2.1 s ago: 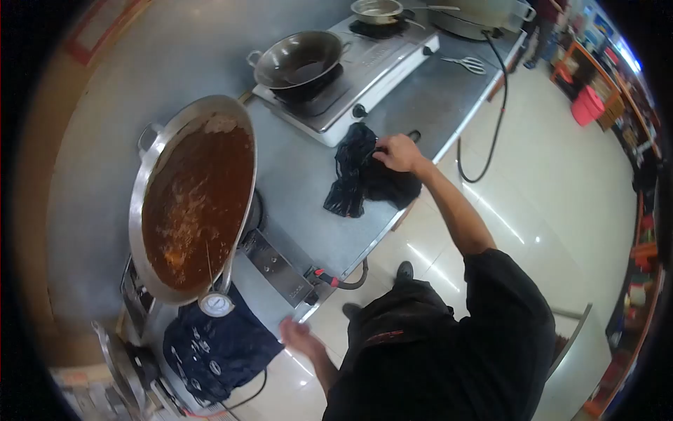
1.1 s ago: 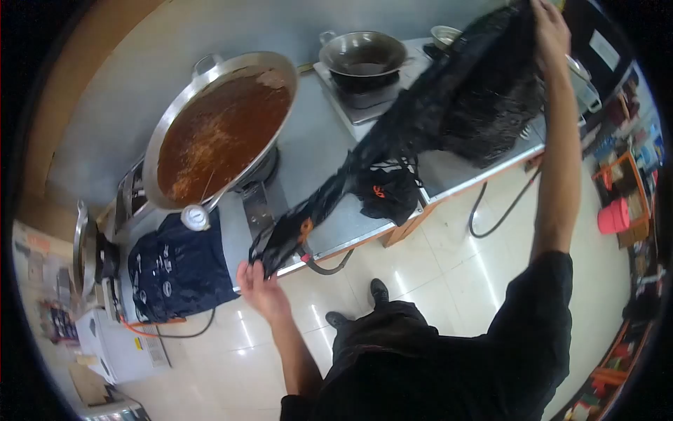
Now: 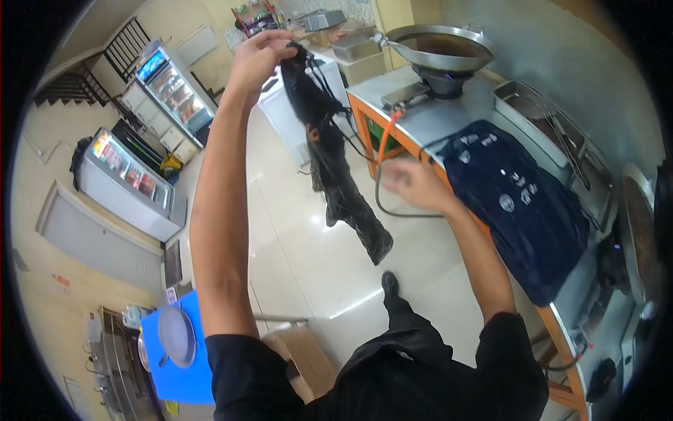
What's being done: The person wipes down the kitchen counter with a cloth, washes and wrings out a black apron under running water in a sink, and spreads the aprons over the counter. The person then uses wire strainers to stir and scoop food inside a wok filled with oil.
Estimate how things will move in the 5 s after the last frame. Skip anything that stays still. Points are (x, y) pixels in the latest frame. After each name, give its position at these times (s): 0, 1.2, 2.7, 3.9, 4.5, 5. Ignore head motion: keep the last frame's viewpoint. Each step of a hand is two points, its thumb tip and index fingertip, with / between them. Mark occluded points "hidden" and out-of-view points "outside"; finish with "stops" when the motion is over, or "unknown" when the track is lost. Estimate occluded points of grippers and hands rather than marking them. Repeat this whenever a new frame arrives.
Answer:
black apron with orange Sagala logo: (331, 163) (288, 53) (304, 28) (361, 73) (385, 70) (386, 66)
left hand: (293, 49)/(291, 37) (273, 15)/(276, 12) (297, 8)/(301, 5) (371, 51)/(374, 51) (398, 57)/(404, 58) (398, 65)/(405, 66)
right hand: (385, 190)/(388, 174) (351, 86)/(353, 89) (308, 39)/(323, 27) (385, 58)/(386, 62) (397, 64)/(408, 59) (379, 62)/(385, 59)

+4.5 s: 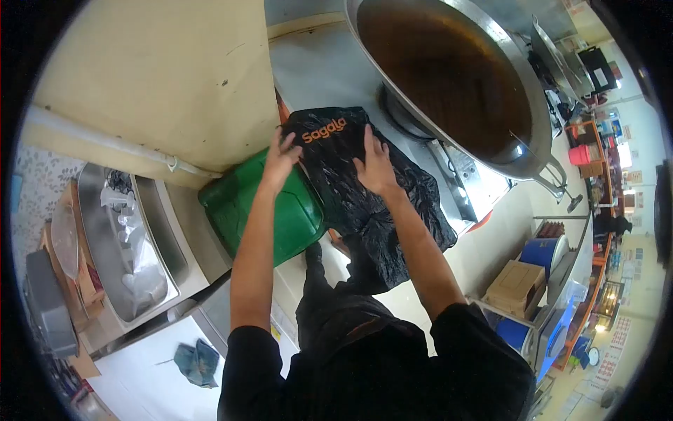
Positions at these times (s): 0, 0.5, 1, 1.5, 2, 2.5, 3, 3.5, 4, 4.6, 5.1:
black apron with orange Sagala logo: (370, 195) (379, 191) (370, 191) (371, 193) (475, 304) (529, 404) (515, 408) hidden hidden hidden hidden
left hand: (297, 145)/(291, 130) (332, 156)/(338, 141) unknown
right hand: (358, 158)/(370, 127) (338, 203)/(337, 184) (334, 197)/(332, 180) (384, 237)/(390, 234) (453, 348)/(478, 297) unknown

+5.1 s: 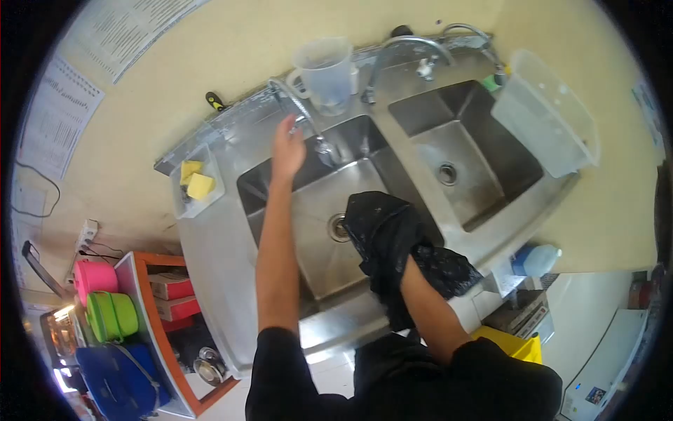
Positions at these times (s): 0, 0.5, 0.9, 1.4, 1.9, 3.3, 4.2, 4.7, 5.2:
black apron with orange Sagala logo: hidden hidden (391, 260) (396, 260) hidden (403, 272) (409, 271) (392, 248) (361, 233)
chrome tap lever handle: (326, 158) (302, 126) stops
left hand: (298, 129)/(291, 116) (323, 137)/(320, 131) (369, 196)/(369, 197) (376, 216)/(363, 205) (334, 175)/(328, 173) (371, 206)/(374, 212) (311, 112)/(307, 109) (336, 194)/(360, 178) (341, 232)/(349, 215)

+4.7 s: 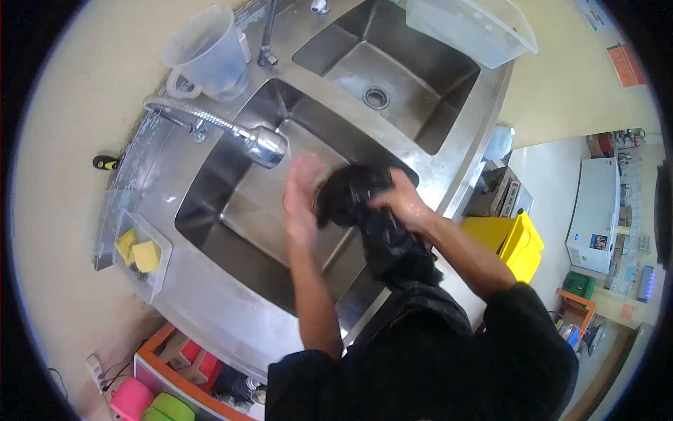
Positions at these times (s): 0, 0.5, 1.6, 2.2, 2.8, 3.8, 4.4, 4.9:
black apron with orange Sagala logo: (376, 221) (330, 215) (330, 220) (320, 218) (326, 230) (333, 231) (259, 349) (458, 341)
left hand: (286, 198)/(298, 156) (308, 227)/(307, 203) (333, 220)/(324, 219) (335, 232)/(319, 229) (328, 240)/(316, 236) (327, 233)/(331, 236) (263, 366)/(272, 363) (450, 350)/(451, 331)
right hand: (368, 199)/(363, 186) (361, 221)/(370, 170) (336, 211)/(328, 207) (334, 212)/(323, 213) (337, 235)/(333, 227) (300, 215)/(314, 222) (296, 166)/(308, 168) (476, 336)/(475, 320)

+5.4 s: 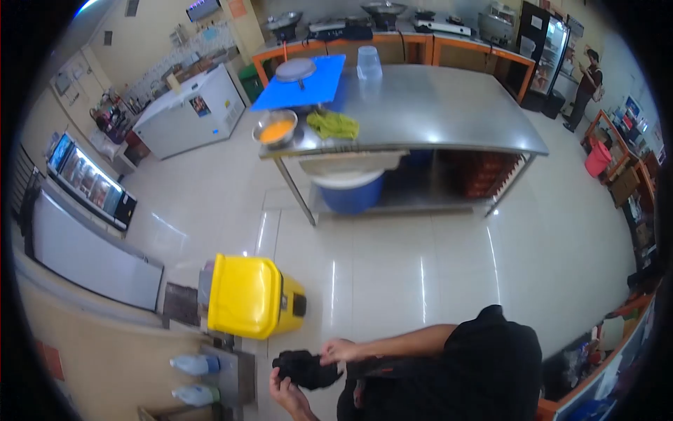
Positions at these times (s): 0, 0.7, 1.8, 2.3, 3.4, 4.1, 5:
black apron with orange Sagala logo: (305, 369) (202, 168) (194, 83) (209, 61) (242, 37) (255, 39) (239, 33)
left hand: (288, 377)/(278, 368) (188, 167)/(189, 159) (198, 68)/(197, 67) (204, 58)/(206, 56) (242, 30)/(243, 31) (260, 31)/(261, 33) (236, 30)/(237, 30)
right hand: (320, 363)/(327, 359) (206, 160)/(207, 158) (203, 83)/(204, 84) (217, 53)/(217, 50) (251, 36)/(252, 36) (262, 37)/(263, 39) (240, 38)/(239, 40)

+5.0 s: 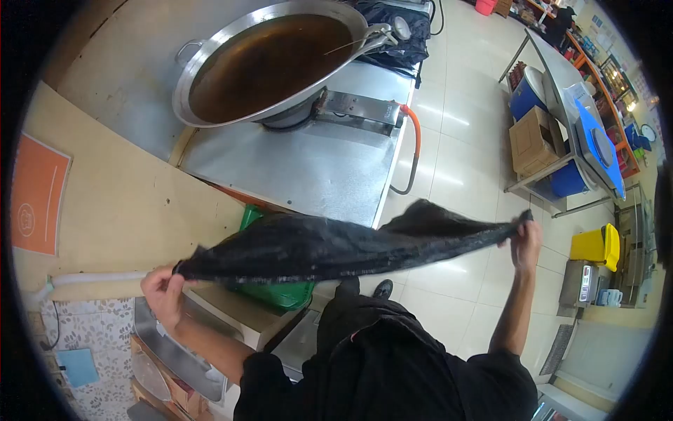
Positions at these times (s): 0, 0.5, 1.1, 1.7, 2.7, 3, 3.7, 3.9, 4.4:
black apron with orange Sagala logo: (342, 247) (399, 230) (369, 244) (552, 309) (500, 298) (414, 241) (323, 180) (322, 178) (317, 176)
left hand: (178, 270)/(179, 271) (152, 167)/(160, 164) (219, 305)/(224, 307) (549, 275)/(581, 264) (449, 320)/(449, 305) (287, 244)/(285, 233) (257, 167)/(255, 165) (252, 160)/(251, 156) (241, 160)/(239, 159)
right hand: (531, 214)/(523, 228) (563, 139)/(556, 157) (561, 272)/(545, 259) (578, 342)/(590, 323) (561, 260)/(569, 249) (506, 180)/(502, 169) (391, 161)/(399, 155) (398, 150)/(404, 149) (389, 152)/(392, 151)

